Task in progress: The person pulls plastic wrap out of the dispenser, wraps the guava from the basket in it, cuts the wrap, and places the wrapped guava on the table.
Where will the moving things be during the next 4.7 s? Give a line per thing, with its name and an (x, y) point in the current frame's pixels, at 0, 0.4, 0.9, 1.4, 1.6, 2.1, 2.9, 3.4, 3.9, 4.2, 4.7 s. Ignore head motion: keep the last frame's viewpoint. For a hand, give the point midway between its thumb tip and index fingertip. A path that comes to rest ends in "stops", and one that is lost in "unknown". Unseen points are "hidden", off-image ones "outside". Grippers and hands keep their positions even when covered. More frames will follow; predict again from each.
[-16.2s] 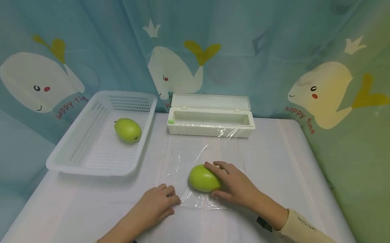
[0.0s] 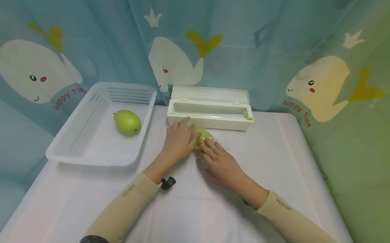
green pear-shaped guava: (201, 138) (202, 139) (202, 136) (201, 138) (202, 138) (199, 137) (198, 136) (201, 138) (203, 141) (202, 145) (199, 148)
clear plastic wrap sheet: (202, 138) (204, 139) (204, 137) (205, 139) (203, 139) (199, 137) (199, 136) (203, 138) (204, 142) (202, 146) (199, 149)
left hand: (199, 128) (208, 129) (207, 128) (205, 139) (204, 138) (202, 137) (200, 137) (202, 139) (206, 141) (205, 136) (199, 131)
right hand: (204, 161) (204, 161) (202, 162) (220, 140) (213, 134) (207, 129) (207, 139) (210, 140) (212, 140) (203, 144) (197, 147)

